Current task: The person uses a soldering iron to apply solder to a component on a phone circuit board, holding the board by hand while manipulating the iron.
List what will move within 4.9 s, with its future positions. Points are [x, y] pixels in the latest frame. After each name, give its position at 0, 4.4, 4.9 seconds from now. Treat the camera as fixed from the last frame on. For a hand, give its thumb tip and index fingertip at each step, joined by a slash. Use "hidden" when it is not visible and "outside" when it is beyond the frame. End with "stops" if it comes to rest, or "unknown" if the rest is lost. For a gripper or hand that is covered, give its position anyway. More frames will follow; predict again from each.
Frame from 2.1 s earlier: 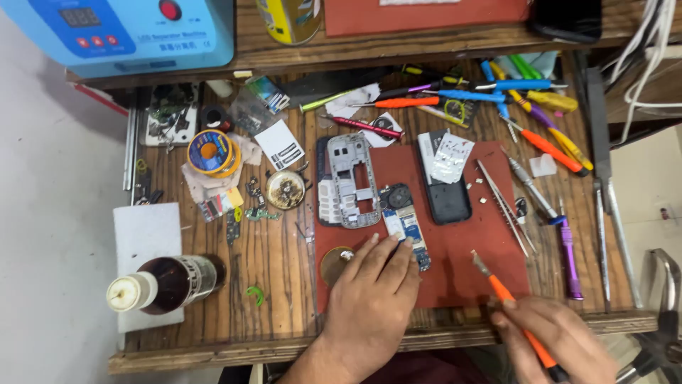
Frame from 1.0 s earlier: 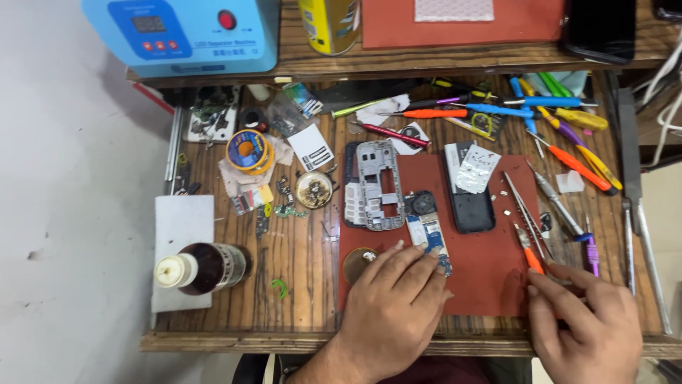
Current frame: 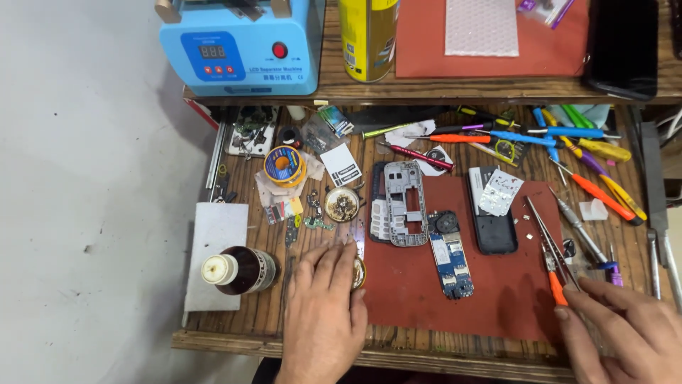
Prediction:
left hand: [359, 294]/[347, 242] [380, 273]/[381, 266] [370, 270]/[370, 257]

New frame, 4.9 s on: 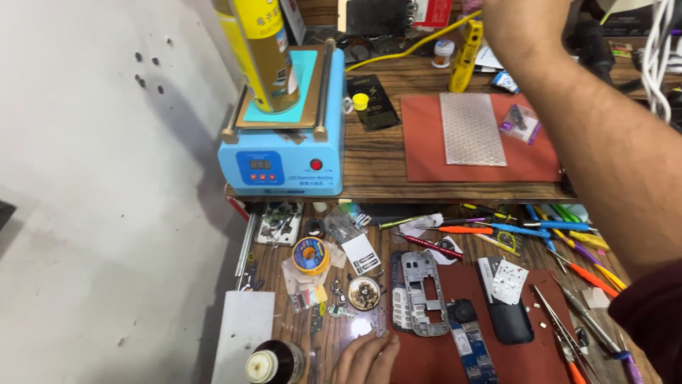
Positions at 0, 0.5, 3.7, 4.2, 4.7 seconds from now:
red and yellow soldering iron: hidden [519, 24] hidden hidden outside
left hand: [394, 356]/[393, 342] [420, 383]/[399, 348] [400, 383]/[403, 363] outside/[403, 372] outside

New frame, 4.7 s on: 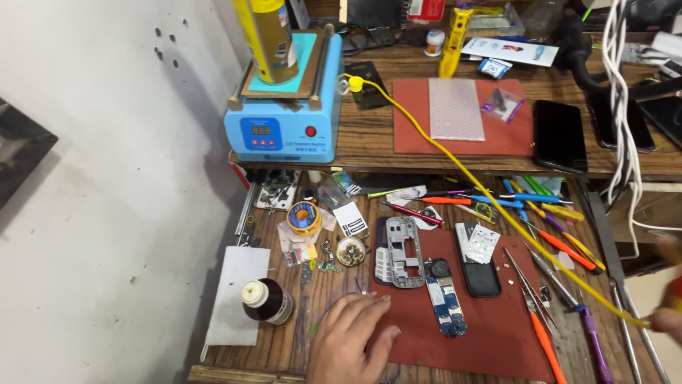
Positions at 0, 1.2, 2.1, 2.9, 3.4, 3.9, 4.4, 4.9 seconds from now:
round metal lid with solder residue: [351, 252] [351, 252] [351, 252] [364, 242] [411, 300] [409, 297] [406, 292] [408, 286]
red and yellow soldering iron: [671, 299] [526, 308] [570, 298] [534, 283] [544, 301] [549, 315] [521, 329] [509, 325]
left hand: [390, 331]/[384, 302] [512, 296]/[511, 274] [389, 306]/[368, 271] [364, 249]/[362, 215] [423, 312]/[403, 249] [417, 314]/[391, 255] stops
right hand: [639, 303]/[639, 258] [549, 360]/[568, 320] [618, 300]/[595, 302] [561, 295]/[544, 279] [560, 309]/[561, 301] [569, 311]/[566, 325] [537, 328]/[542, 331] [521, 322]/[522, 323]

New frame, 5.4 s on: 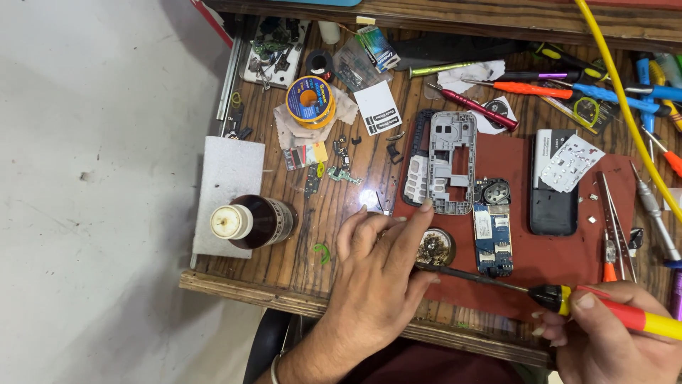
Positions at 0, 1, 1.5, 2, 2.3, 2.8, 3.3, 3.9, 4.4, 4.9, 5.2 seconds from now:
round tin of brown flux: hidden [382, 234] [421, 258] stops
red and yellow soldering iron: [561, 300] [584, 295] [578, 301] [569, 299] [570, 299] [572, 299] [570, 297] [597, 303] [592, 300] [568, 296] [573, 296]
left hand: [438, 281]/[424, 208] [381, 256]/[371, 198] [427, 288]/[406, 209] [428, 287]/[405, 212] [430, 287]/[404, 215] [430, 289]/[407, 216] [429, 287]/[408, 215] [429, 287]/[407, 215] [421, 279]/[401, 208] [422, 287]/[409, 218] [419, 287]/[406, 217]
right hand: [587, 297]/[582, 305] [612, 297]/[612, 304] [606, 303]/[601, 310] [597, 300]/[595, 311] [594, 300]/[592, 310] [599, 300]/[597, 310] [598, 300]/[597, 310] [628, 309]/[621, 310] [621, 303]/[620, 307] [595, 296]/[595, 307] [603, 302]/[601, 306]

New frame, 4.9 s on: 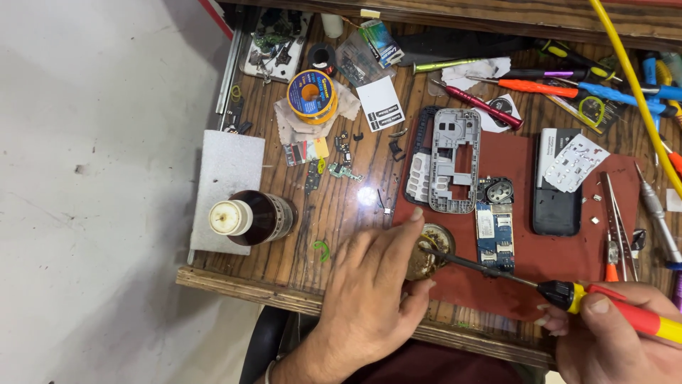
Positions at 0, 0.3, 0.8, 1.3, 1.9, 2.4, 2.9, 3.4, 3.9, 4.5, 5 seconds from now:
round tin of brown flux: [420, 257] [419, 258] [369, 233] [366, 225] stops
red and yellow soldering iron: [571, 298] [576, 298] [598, 281] [616, 262] [606, 259] [601, 256] [599, 261] [609, 265] [577, 236] [534, 251] [532, 261]
orange solder wire spool: [312, 96] [312, 96] [312, 96] [312, 96] [312, 96] [329, 101] [349, 108] [397, 219] [455, 294] [479, 317] [480, 323]
left hand: [424, 287]/[413, 216] [421, 287]/[409, 215] [379, 260]/[349, 194] [305, 287]/[298, 268] [331, 266]/[325, 199] [339, 96]/[301, 50] [367, 136]/[318, 68] [420, 262]/[386, 192] [479, 337]/[453, 251] [498, 366]/[471, 273] [495, 374]/[479, 279]
right hand: [599, 297]/[598, 309] [606, 304]/[604, 307] [626, 290]/[607, 292] [632, 270]/[599, 269] [628, 268]/[590, 262] [634, 267]/[623, 260] [633, 267]/[617, 261] [647, 283]/[624, 263] [606, 287]/[600, 235] [510, 298]/[536, 268] [513, 302]/[529, 276]

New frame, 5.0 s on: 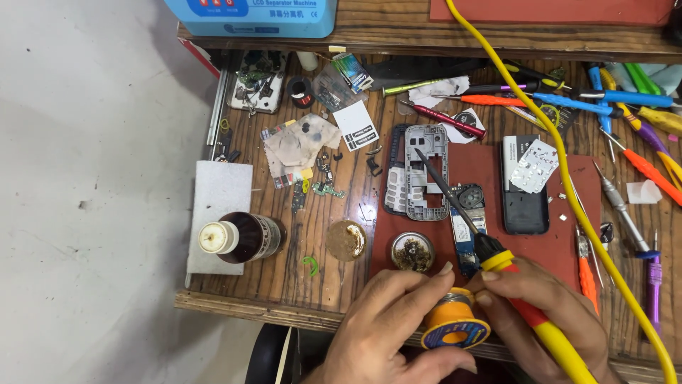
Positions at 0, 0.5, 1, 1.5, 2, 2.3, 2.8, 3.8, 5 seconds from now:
red and yellow soldering iron: [494, 257] [504, 261] [512, 265] [617, 298] [603, 283] [597, 283] [595, 284] [599, 284] hidden
orange solder wire spool: [453, 321] [424, 325] [397, 309] [373, 295] [368, 286] [369, 283] [369, 282] [369, 284] [384, 284]
left hand: [467, 368]/[443, 277] [436, 340]/[442, 299] [436, 315]/[436, 301] [405, 280]/[404, 268] [403, 269]/[399, 258] [401, 267]/[400, 257] [401, 267]/[399, 257] [402, 268]/[400, 260] [413, 274]/[412, 262]
right hand: [484, 298]/[491, 271] [490, 303]/[506, 277] [504, 310]/[522, 289] [659, 307]/[622, 280] [651, 292]/[616, 300] [641, 286]/[609, 301] stops

